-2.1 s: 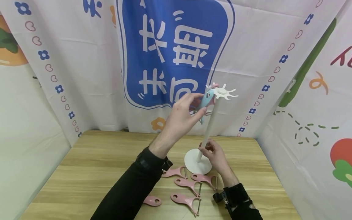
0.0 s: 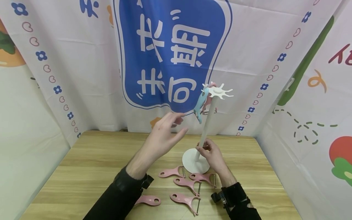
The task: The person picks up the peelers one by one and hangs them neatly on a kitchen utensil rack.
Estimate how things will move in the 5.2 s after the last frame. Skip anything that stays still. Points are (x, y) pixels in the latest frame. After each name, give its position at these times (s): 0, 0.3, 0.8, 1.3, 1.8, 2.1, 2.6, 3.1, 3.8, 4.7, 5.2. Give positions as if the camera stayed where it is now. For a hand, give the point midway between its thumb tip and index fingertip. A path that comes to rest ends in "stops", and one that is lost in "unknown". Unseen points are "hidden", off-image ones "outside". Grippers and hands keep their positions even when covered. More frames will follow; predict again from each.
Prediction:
pink peeler: (146, 199) (146, 199) (146, 199) (146, 199) (146, 199) (146, 199) (149, 199) (149, 197) (155, 189) (166, 171) (171, 159)
left hand: (181, 123) (177, 131) (170, 144) (165, 160) (159, 176) (155, 185) (149, 197) (144, 197) (152, 189) (165, 171) (170, 161)

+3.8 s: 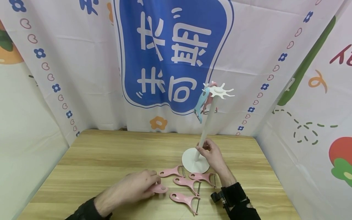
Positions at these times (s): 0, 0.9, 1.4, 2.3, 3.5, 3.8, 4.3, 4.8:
pink peeler: (155, 189) (167, 171) (172, 160) (178, 140) (194, 116) (199, 109) (205, 104) (207, 106)
left hand: (152, 189) (165, 171) (170, 160) (176, 142) (190, 117) (194, 112) (200, 106) (201, 107)

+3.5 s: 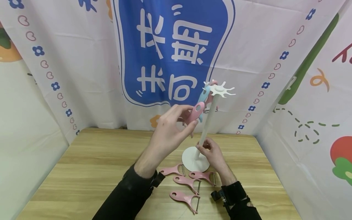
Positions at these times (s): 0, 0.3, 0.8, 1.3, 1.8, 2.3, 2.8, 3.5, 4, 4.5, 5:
blue peeler: (203, 98) (203, 98) (203, 98) (203, 98) (203, 98) (203, 98) (203, 98) (203, 98) (192, 96) (177, 91) (167, 83)
white utensil rack: (206, 125) (206, 125) (206, 125) (206, 125) (206, 125) (206, 125) (206, 125) (205, 125) (198, 124) (183, 121) (174, 120)
pink peeler: (194, 115) (199, 108) (205, 103) (208, 104) (209, 105) (208, 105) (208, 105) (208, 105) (195, 102) (176, 100) (165, 99)
left hand: (190, 116) (194, 111) (200, 105) (202, 106) (201, 107) (193, 109) (184, 116) (173, 127) (167, 133) (161, 133) (157, 135)
right hand: (193, 144) (193, 145) (193, 144) (193, 145) (193, 145) (193, 145) (193, 145) (192, 144) (186, 142) (173, 140) (165, 139)

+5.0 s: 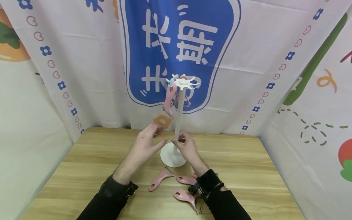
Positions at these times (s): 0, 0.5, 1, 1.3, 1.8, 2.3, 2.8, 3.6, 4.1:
pink peeler: (196, 175) (196, 175) (196, 175) (196, 175) (196, 175) (196, 175) (202, 175) (201, 173) (203, 167)
left hand: (161, 134) (165, 136) (171, 139) (173, 141) stops
right hand: (169, 139) (172, 139) (182, 142) (186, 144) (192, 149) (195, 162) (197, 172) (199, 174) (199, 168)

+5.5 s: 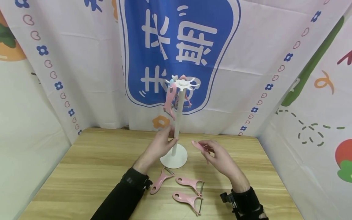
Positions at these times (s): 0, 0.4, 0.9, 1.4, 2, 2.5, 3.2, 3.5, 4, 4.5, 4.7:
pink peeler: (201, 149) (202, 140) (205, 128) (205, 119) (204, 109) (206, 97) (202, 90) (200, 88) (196, 89) (195, 91) (194, 92)
right hand: (195, 148) (196, 140) (201, 128) (200, 118) (201, 109) (202, 98) (198, 89) (195, 88) (191, 87) (190, 91) (189, 92)

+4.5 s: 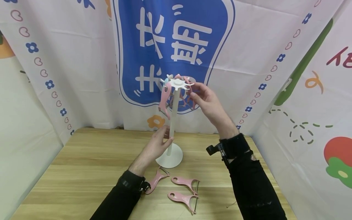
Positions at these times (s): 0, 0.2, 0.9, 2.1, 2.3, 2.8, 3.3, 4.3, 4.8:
right hand: (185, 90) (184, 91) (185, 95) (186, 129) (185, 134) (181, 146) (178, 157) (175, 174) (177, 181)

